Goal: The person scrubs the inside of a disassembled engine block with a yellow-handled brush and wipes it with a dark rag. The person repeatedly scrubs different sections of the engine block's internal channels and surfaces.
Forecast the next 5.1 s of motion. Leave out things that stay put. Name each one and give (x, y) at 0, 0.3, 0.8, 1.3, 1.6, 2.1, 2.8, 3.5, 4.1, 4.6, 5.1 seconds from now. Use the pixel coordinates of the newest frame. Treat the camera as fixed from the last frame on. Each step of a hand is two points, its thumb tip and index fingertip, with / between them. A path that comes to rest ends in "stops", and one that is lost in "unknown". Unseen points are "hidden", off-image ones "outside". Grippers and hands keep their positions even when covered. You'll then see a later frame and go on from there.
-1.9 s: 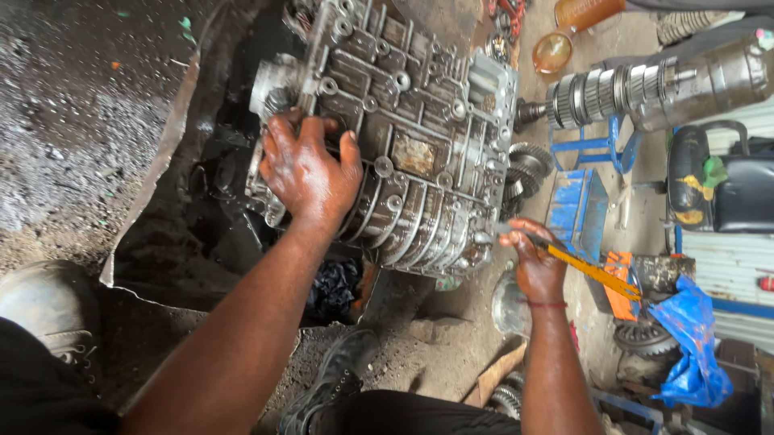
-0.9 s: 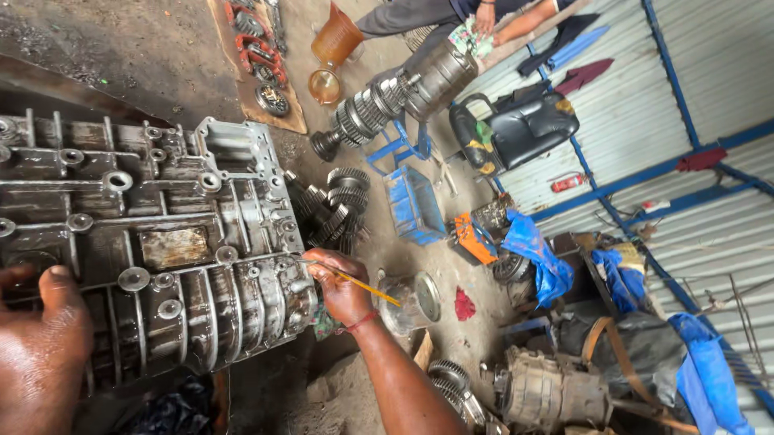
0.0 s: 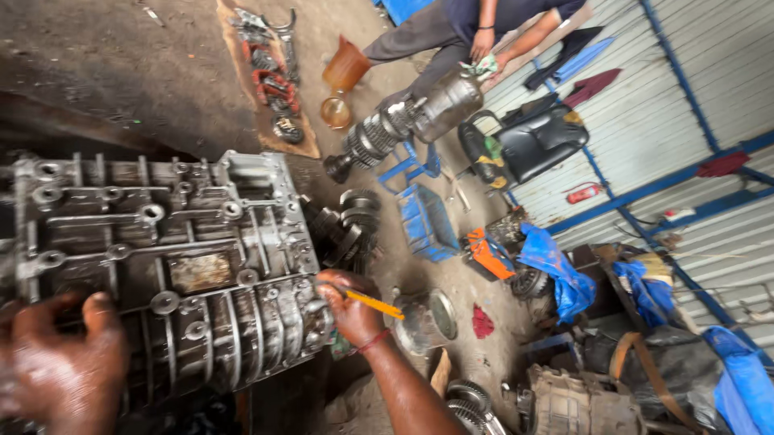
thin yellow-handled brush or scraper: (360, 298) (362, 313) (403, 290) (407, 287) (409, 275) (396, 280) (402, 294) (413, 307) (407, 283) (379, 260) (363, 271)
right hand: (327, 288)/(327, 283) (326, 306)/(322, 302) (349, 296)/(340, 291) (354, 295)/(350, 284) (354, 294)/(350, 288) (347, 291)/(345, 284) (347, 295)/(342, 288) (353, 302)/(347, 298) (348, 291)/(347, 283) (338, 282)/(336, 278) (338, 286)/(334, 282)

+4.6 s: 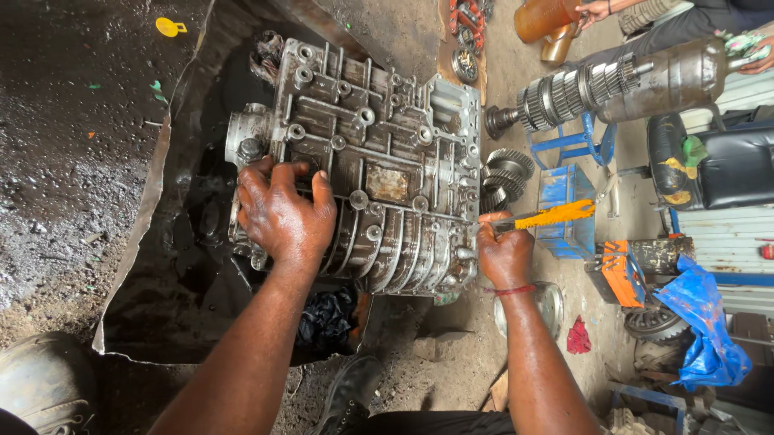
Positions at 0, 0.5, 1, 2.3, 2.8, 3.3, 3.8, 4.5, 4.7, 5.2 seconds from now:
thin yellow-handled brush or scraper: (537, 220) (518, 224) (526, 228) (525, 238) (488, 287) (480, 288) (527, 241) (530, 276) (516, 281) (518, 283)
right hand: (486, 225)/(485, 221) (487, 229)/(485, 224) (483, 228)/(481, 223) (466, 228)/(462, 221) (460, 239)/(453, 224) (457, 238)/(452, 223) (474, 235)/(470, 228) (471, 247)/(477, 242) stops

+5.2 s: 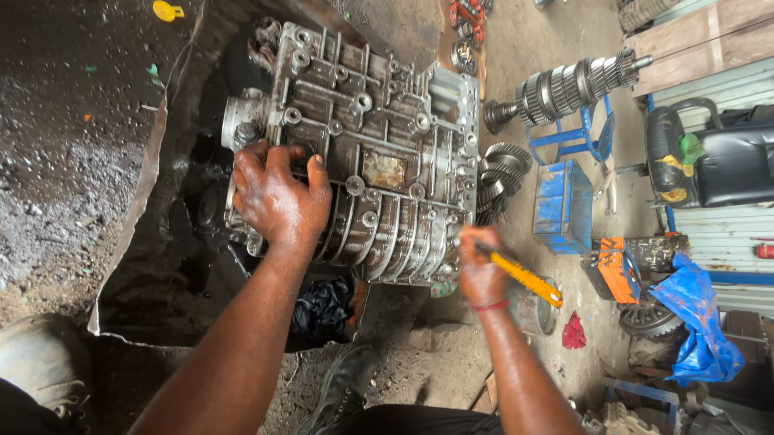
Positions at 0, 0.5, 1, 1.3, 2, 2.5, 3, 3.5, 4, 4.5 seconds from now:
thin yellow-handled brush or scraper: (514, 271) (518, 263) (532, 259) (557, 267) (504, 315) (535, 298) (491, 318) (494, 304) (511, 282) (482, 291)
right hand: (467, 235)/(472, 233) (469, 233)/(472, 231) (472, 234)/(477, 229) (489, 251)/(493, 238) (475, 267)/(474, 263) (483, 259)/(489, 256) (467, 270)/(463, 264) (461, 260)/(466, 256) (458, 250)/(463, 248) (455, 248)/(460, 247)

